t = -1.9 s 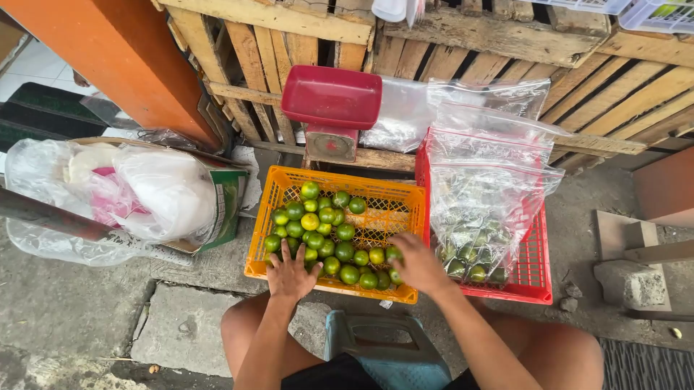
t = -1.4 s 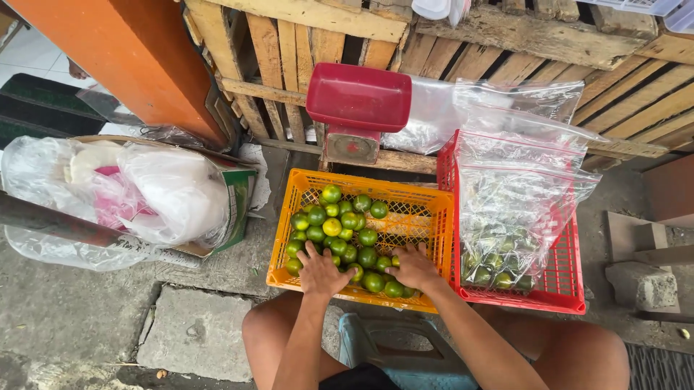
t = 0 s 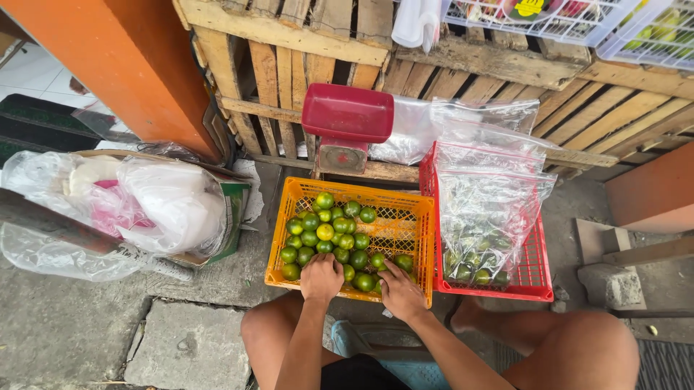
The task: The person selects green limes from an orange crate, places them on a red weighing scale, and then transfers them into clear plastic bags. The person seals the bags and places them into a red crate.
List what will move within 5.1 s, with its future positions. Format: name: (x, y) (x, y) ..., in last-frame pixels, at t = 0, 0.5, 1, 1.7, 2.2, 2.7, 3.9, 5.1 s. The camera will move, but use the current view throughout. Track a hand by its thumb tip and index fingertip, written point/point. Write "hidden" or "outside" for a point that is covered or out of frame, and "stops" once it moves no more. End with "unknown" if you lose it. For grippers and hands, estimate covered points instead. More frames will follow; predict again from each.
yellow-green lime: hidden hidden hidden hidden hidden (393, 264) (360, 119) (337, 118)
right hand: (382, 281)/(379, 275) (380, 284)/(378, 272) (382, 282)/(378, 275) (378, 276)/(383, 272) (402, 278)/(394, 254) (390, 273)/(389, 258) (356, 134)/(362, 116) (383, 272)/(374, 251)

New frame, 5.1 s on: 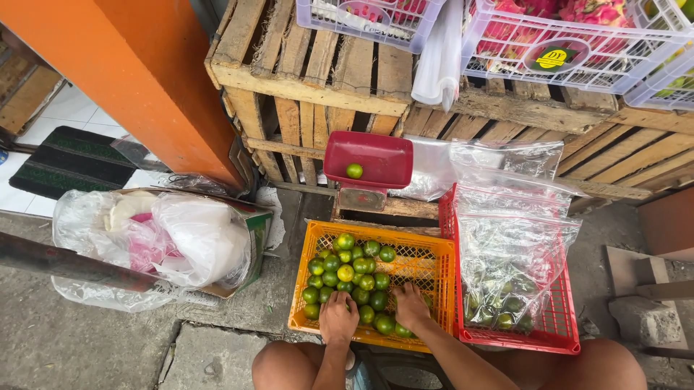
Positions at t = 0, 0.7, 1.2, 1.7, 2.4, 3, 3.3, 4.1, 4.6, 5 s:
dark green lime: (378, 300) (378, 300) (378, 300) (378, 300) (395, 245) (379, 158) (372, 159) (363, 152) stops
right hand: (402, 311)/(393, 289) (381, 171)/(379, 157) (396, 183)/(390, 178) (384, 311)/(384, 291) (385, 262)/(393, 240) (371, 167)/(380, 148) (377, 163)/(377, 153) (390, 278)/(381, 255) (390, 277)/(384, 253) (372, 185)/(369, 184)

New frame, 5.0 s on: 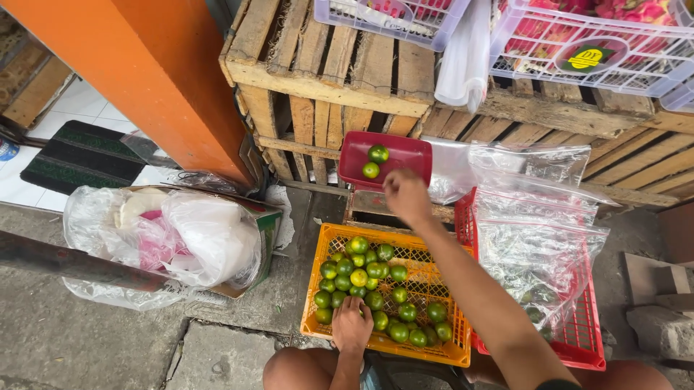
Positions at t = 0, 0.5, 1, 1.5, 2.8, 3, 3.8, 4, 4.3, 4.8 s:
right hand: (389, 189)/(385, 189) (386, 164)/(392, 154) (371, 180)/(361, 168) (380, 173)/(365, 155) (392, 190)/(384, 180) (388, 164)/(380, 150) (395, 282)/(390, 269) (398, 281)/(391, 263) (389, 208)/(389, 214) (381, 166)/(370, 148)

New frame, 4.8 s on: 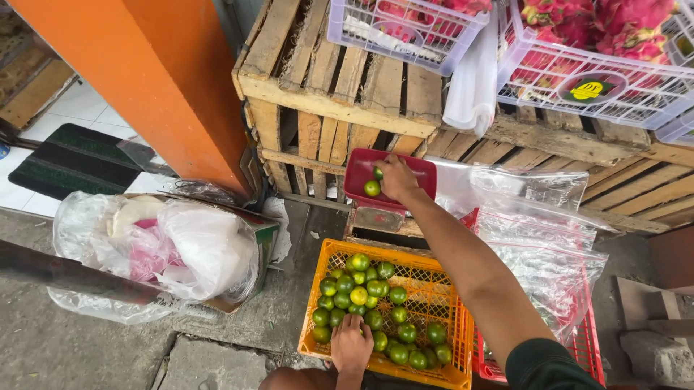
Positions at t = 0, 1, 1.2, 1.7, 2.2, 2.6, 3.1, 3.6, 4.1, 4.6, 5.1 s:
green lime: (397, 295) (397, 295) (397, 295) (397, 295) (397, 295) (396, 295) (396, 296) (416, 177) stops
green lime: (407, 331) (407, 331) (407, 331) (407, 331) (407, 331) (407, 331) (407, 331) (407, 331) (407, 331) (404, 332) (402, 210)
right hand: (384, 183)/(373, 164) (388, 187)/(378, 164) (386, 185)/(382, 166) (387, 184)/(384, 167) (390, 180)/(388, 168) (393, 307)/(384, 292) (394, 307)/(388, 291) (408, 181)/(418, 166) (427, 227)/(420, 225) (406, 343)/(397, 327) (395, 224)/(401, 201)

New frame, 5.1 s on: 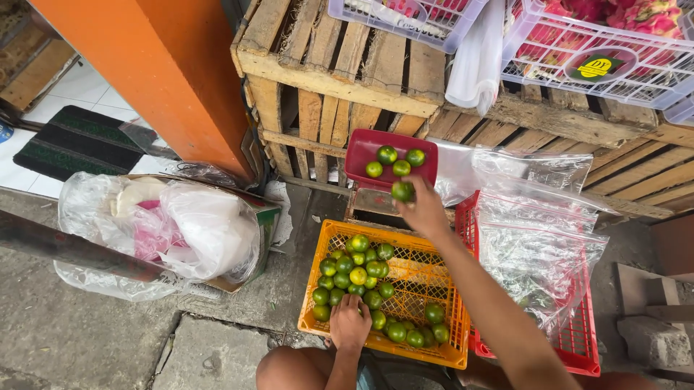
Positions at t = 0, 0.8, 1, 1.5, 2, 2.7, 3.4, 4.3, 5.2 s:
green lime: (402, 191) (388, 174) stops
small green lime: hidden hidden hidden (397, 289) (396, 162) (369, 149) stops
bright green lime: (386, 289) (386, 289) (386, 289) (386, 289) (386, 289) (386, 289) (400, 231) (403, 147) (403, 147)
right hand: (396, 205)/(402, 181) (425, 250)/(417, 243) (405, 308)/(397, 288) (394, 297)/(391, 287) (388, 170)/(388, 163) (407, 277)/(400, 264) (393, 243)/(393, 227) (405, 326)/(398, 318) (403, 339)/(391, 316)

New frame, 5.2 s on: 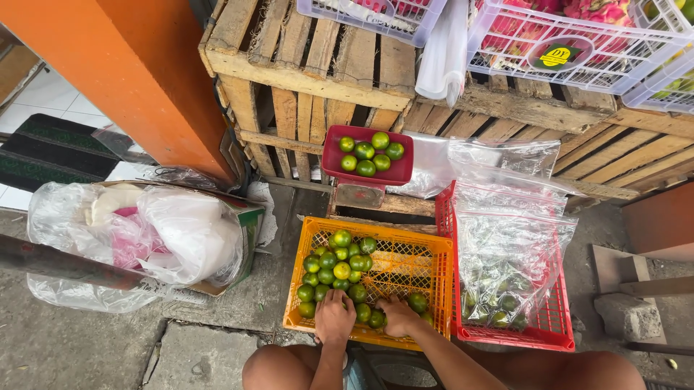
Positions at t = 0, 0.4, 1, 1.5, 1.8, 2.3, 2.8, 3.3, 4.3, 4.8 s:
yellowish green lime: hidden (388, 321) (388, 185) (392, 172) stops
right hand: (388, 330)/(376, 308) (381, 329)/(385, 311) (386, 191)/(390, 173) (410, 253)/(403, 249) (404, 308)/(397, 304) (391, 325)/(387, 320) (391, 326)/(387, 321) (391, 325)/(387, 321) (390, 326)/(387, 321) (414, 321)/(409, 314)

